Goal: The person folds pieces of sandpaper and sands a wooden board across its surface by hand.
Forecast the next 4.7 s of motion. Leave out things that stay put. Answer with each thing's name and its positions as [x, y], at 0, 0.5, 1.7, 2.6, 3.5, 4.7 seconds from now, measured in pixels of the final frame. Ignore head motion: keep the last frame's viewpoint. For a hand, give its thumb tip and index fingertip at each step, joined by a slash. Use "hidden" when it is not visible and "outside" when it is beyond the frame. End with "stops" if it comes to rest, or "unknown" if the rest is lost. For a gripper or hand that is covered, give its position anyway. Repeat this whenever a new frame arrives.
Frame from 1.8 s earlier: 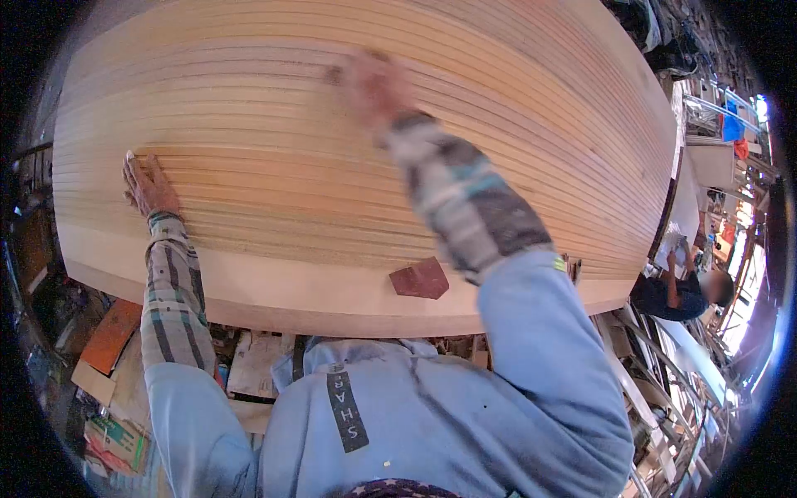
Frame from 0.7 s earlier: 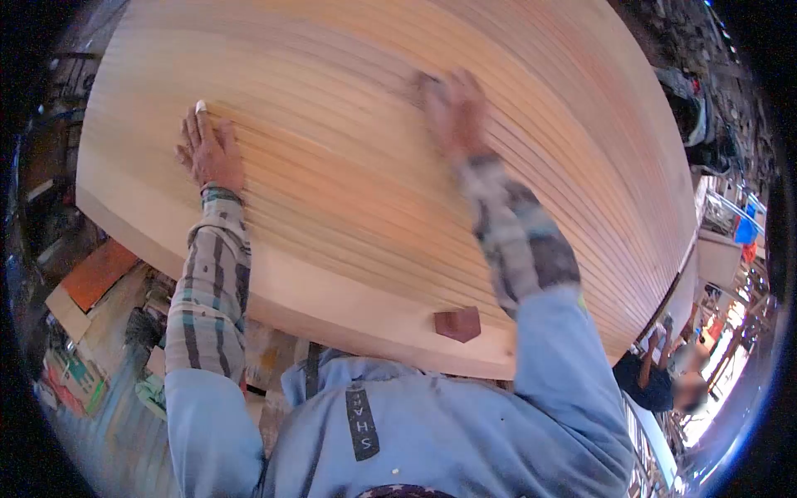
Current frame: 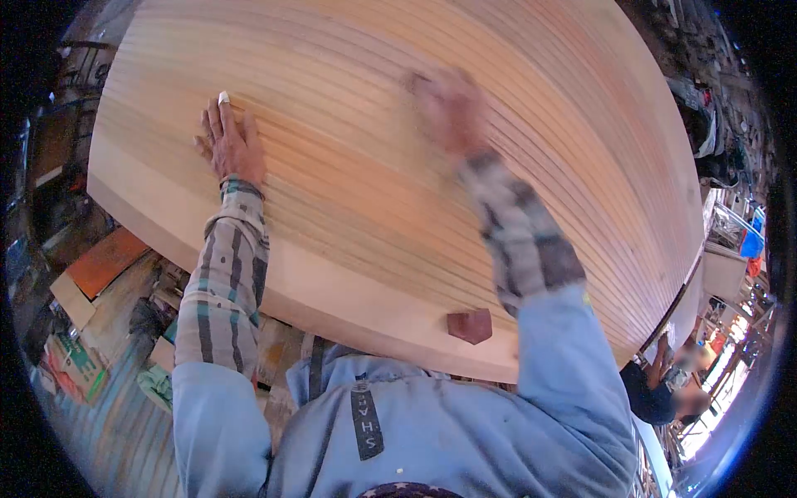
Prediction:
small folded dark sandpaper: [416, 80] [537, 164] [258, 3] [456, 113] [524, 181] [479, 156]
right hand: [423, 91]/[426, 84] [519, 150]/[518, 140] [267, 18]/[269, 10] [469, 132]/[471, 120] [510, 171]/[511, 163] [493, 169]/[491, 165]

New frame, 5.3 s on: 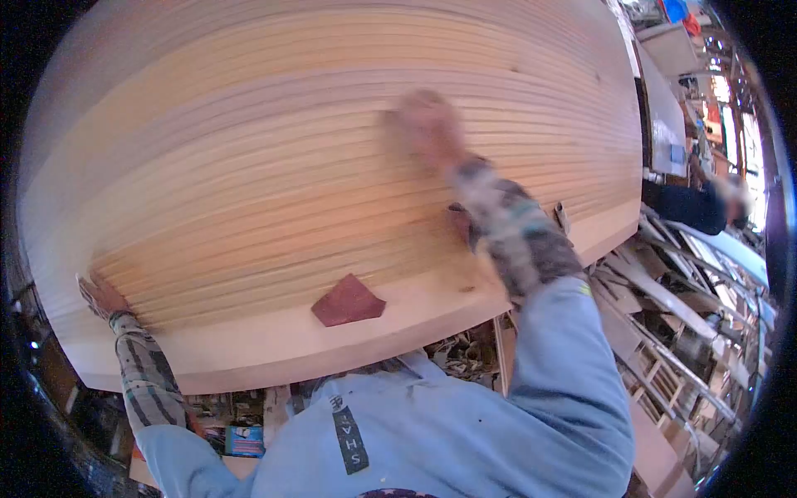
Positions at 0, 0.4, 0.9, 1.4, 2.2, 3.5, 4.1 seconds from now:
small folded dark sandpaper: [391, 118] [483, 113] [400, 116] [559, 130] [453, 123] [444, 121] [504, 119]
left hand: [102, 270]/[86, 270] [186, 254]/[159, 255] [196, 249]/[163, 249] [194, 249]/[165, 248] [201, 244]/[169, 244] [210, 239]/[176, 239] [210, 238]/[175, 237]
right hand: [393, 125]/[388, 118] [488, 116]/[487, 112] [428, 117]/[425, 116] [561, 130]/[561, 125] [457, 127]/[454, 120] [439, 124]/[438, 118] [495, 117]/[493, 112]

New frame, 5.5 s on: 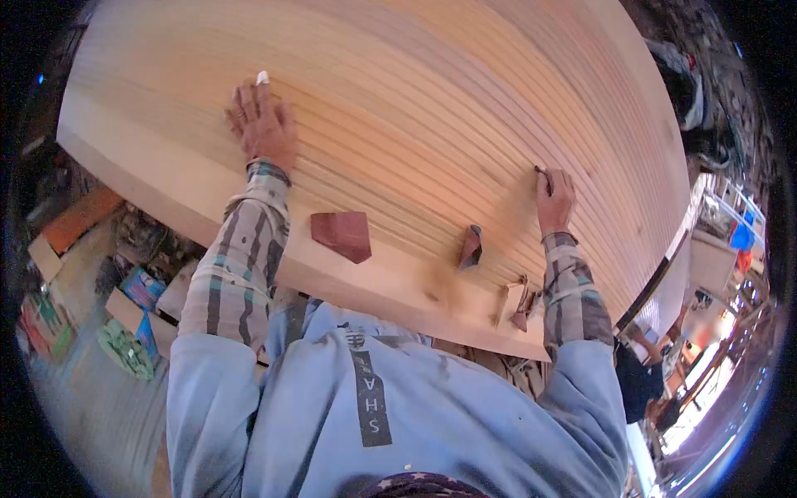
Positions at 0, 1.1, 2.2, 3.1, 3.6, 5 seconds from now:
small folded dark sandpaper: [543, 176] [377, 115] [477, 181] [278, 74] [280, 76] [244, 63]
left hand: [284, 100]/[259, 77] [285, 99]/[261, 75] [285, 101]/[257, 78] [216, 119]/[193, 91] [93, 87]/[82, 85] [96, 86]/[86, 81]
right hand: [530, 166]/[533, 164] [384, 128]/[393, 120] [473, 177]/[475, 173] [273, 74]/[281, 76] [273, 73]/[279, 70] [235, 63]/[239, 63]

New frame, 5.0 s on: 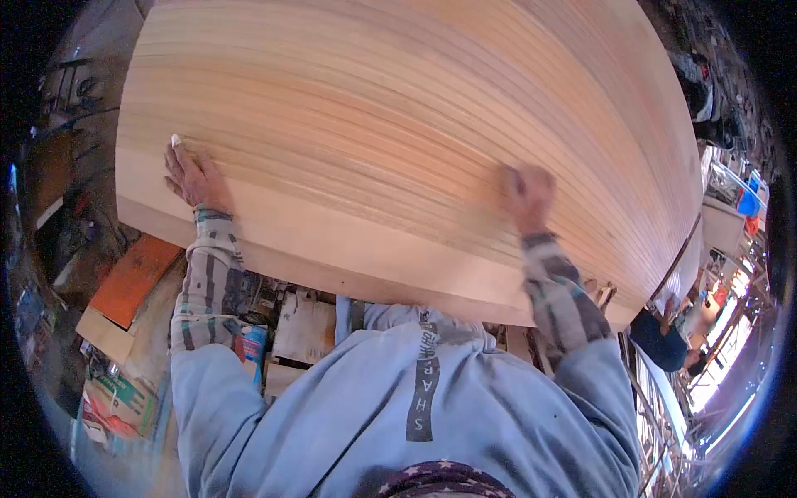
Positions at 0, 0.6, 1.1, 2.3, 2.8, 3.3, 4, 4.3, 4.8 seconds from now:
small folded dark sandpaper: [513, 176] [467, 151] [425, 128] [619, 266] [573, 245] [513, 214] [498, 205] [592, 259] [498, 208]
left hand: [204, 147]/[175, 139] [200, 147]/[173, 139] [192, 144]/[166, 140] [498, 190]/[486, 168] unknown
right hand: [497, 168]/[501, 170] [466, 156]/[472, 154] [437, 136]/[442, 134] [618, 266]/[619, 263] [573, 253]/[573, 246] [519, 222]/[520, 217] [507, 216]/[507, 207] [586, 254]/[587, 251] [507, 215]/[507, 208]

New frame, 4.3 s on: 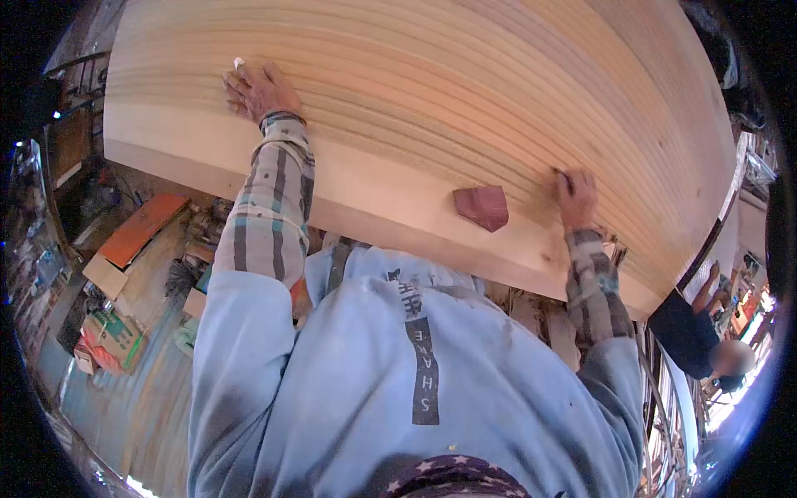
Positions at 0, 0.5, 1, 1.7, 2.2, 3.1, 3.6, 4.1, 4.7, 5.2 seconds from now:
small folded dark sandpaper: [563, 177] [378, 91] [406, 109] [398, 112] [594, 217] [454, 125] [472, 136] [540, 173] [190, 63] [480, 148]
reddish-brown sandpaper piece: [481, 207] [481, 207] [481, 207] [481, 207] [481, 207] [500, 8] outside stops
left hand: [269, 61]/[235, 63] [272, 63]/[240, 63] [269, 63]/[237, 63] [266, 67]/[235, 64] [265, 62]/[231, 63] [496, 29]/outside [217, 186]/[193, 182] [213, 146]/[190, 142] stops
right hand: [551, 169]/[553, 164] [393, 99]/[395, 92] [411, 118]/[413, 111] [403, 122]/[409, 117] [583, 215]/[585, 208] [471, 139]/[468, 131] [474, 143]/[476, 138] [533, 169]/[534, 166] [193, 71]/[200, 62] [472, 145]/[476, 141]

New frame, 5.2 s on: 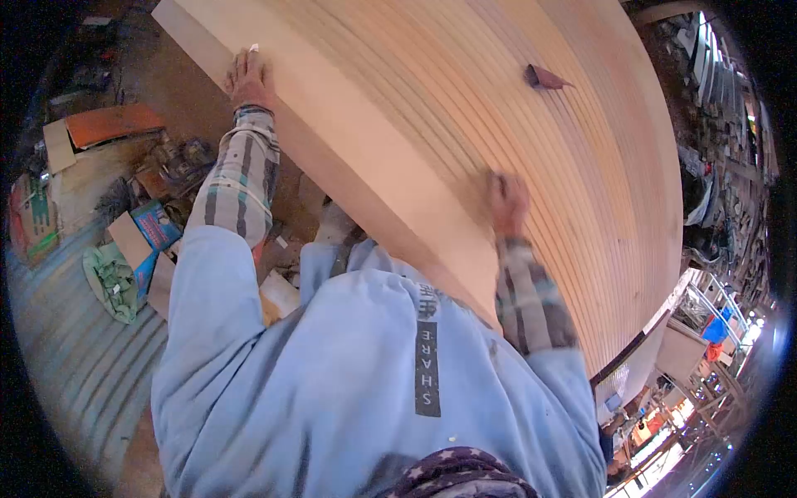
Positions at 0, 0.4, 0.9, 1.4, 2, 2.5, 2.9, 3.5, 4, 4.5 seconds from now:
small folded dark sandpaper: [498, 182] [481, 154] outside [469, 145] [478, 176] [486, 185] [384, 72] [447, 144] [377, 69] [482, 196]
right hand: [494, 177]/[497, 176] [479, 152]/[483, 151] outside [464, 141]/[467, 140] [477, 182]/[486, 180] [488, 188]/[493, 186] [386, 81]/[394, 81] [443, 142]/[447, 141] [373, 72]/[378, 68] [480, 196]/[482, 193]

